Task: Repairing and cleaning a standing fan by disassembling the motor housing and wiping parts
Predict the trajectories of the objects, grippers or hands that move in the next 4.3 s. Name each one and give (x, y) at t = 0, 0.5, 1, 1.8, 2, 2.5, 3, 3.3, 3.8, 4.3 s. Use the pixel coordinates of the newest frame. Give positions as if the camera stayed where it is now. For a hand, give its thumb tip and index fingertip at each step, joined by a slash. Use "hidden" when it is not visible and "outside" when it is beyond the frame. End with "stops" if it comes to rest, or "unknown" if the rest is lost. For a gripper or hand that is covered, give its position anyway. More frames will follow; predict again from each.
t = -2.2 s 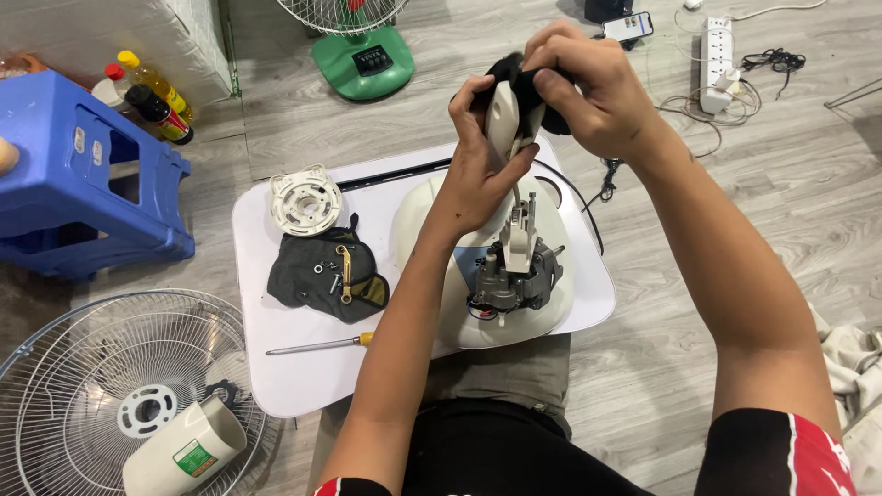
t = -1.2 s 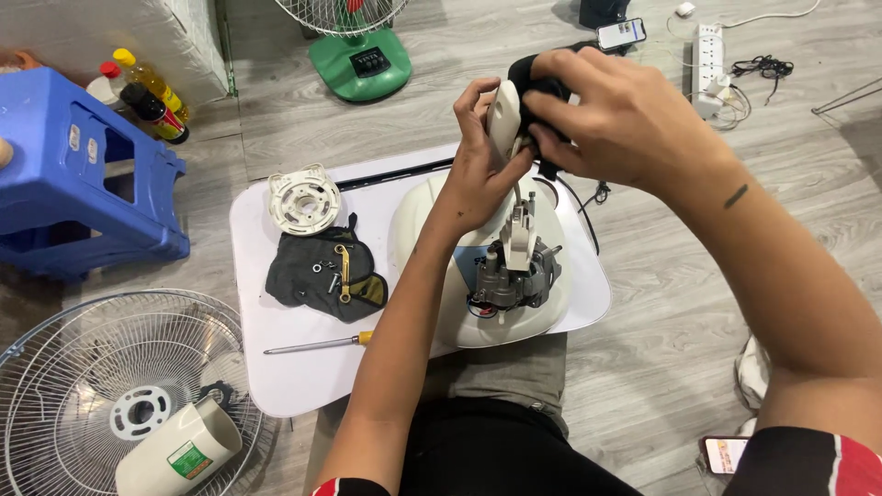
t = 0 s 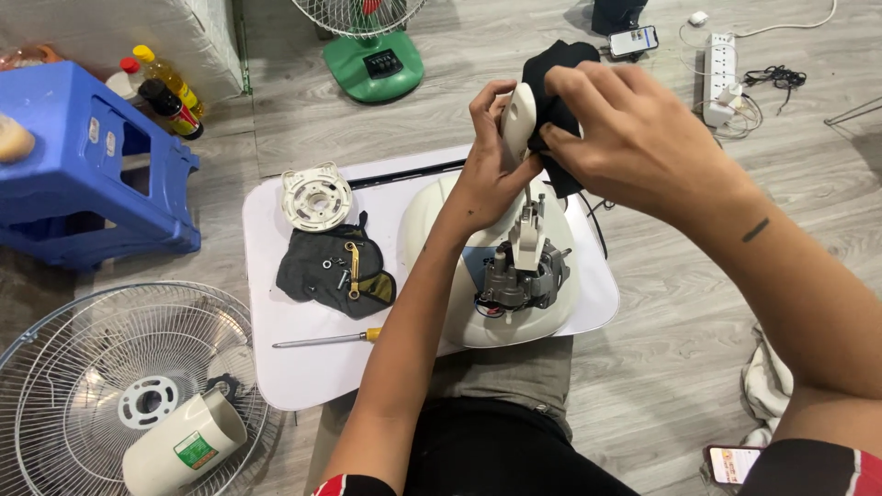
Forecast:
black wiping cloth: (554, 94) (553, 107) (636, 177) (559, 152) (554, 169) (558, 158) (544, 165) (542, 153) (537, 172) (586, 180)
left hand: (537, 164)/(505, 81) (537, 165)/(508, 82) (542, 171)/(503, 134) (525, 180)/(525, 175) (520, 186)/(518, 182) (522, 182)/(521, 174) (527, 167)/(531, 182) (525, 167)/(528, 182) (520, 168)/(522, 189) (527, 181)/(535, 202)
right hand: (564, 133)/(566, 125) (565, 127)/(571, 118) (703, 137)/(677, 140) (534, 158)/(530, 128) (528, 159)/(529, 149) (529, 151)/(527, 142) (539, 153)/(535, 139) (533, 150)/(526, 131) (531, 165)/(519, 147) (572, 164)/(573, 144)

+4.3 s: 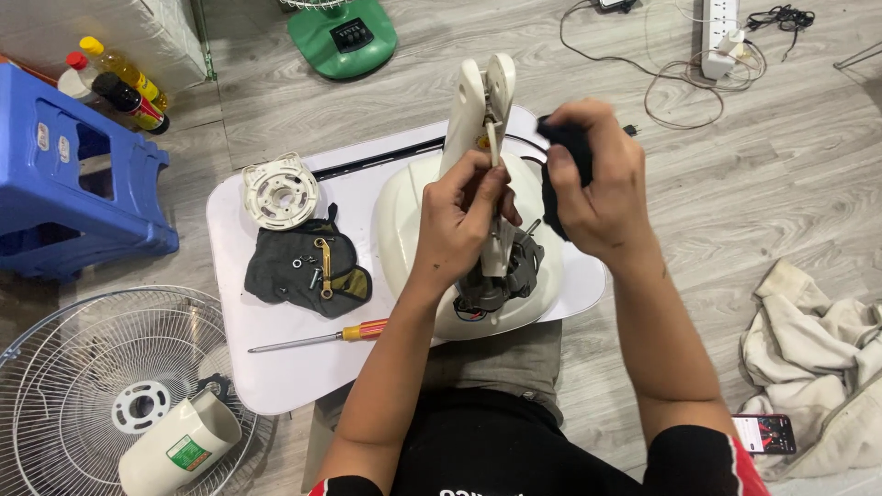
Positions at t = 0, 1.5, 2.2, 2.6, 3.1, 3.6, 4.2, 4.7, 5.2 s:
black wiping cloth: (566, 163) (540, 122) (535, 123) (529, 120) (531, 127) (547, 135) (549, 183) (535, 220) (536, 216)
left hand: (499, 169)/(511, 191) (520, 174)/(524, 160) (517, 175)/(520, 162) (517, 174)/(521, 167) (518, 176)/(521, 166) (520, 167)/(520, 162) (499, 171)/(518, 175) (484, 174)/(501, 198) (494, 176)/(510, 207)
right hand: (550, 146)/(551, 122) (525, 148)/(509, 112) (531, 150)/(510, 117) (528, 154)/(508, 113) (530, 152)/(508, 120) (540, 153)/(520, 126) (531, 159)/(510, 134) (495, 150)/(475, 165) (510, 147)/(490, 166)

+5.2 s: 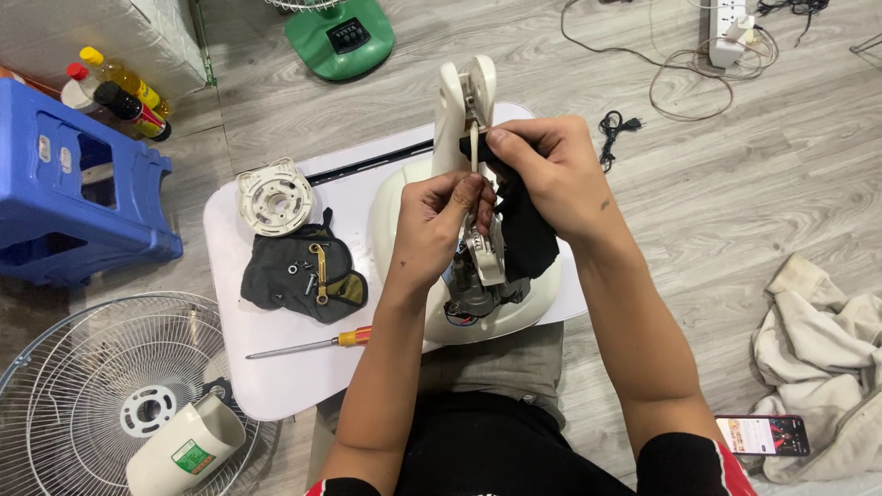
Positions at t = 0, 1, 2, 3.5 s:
black wiping cloth: (521, 214) (541, 227) (542, 146) (527, 147)
left hand: (478, 172)/(496, 203) (488, 194)/(503, 219) (487, 195)/(506, 214) (484, 201)/(503, 214)
right hand: (491, 143)/(472, 164) (507, 178)/(490, 186) (507, 156)/(501, 160) (498, 168)/(490, 163)

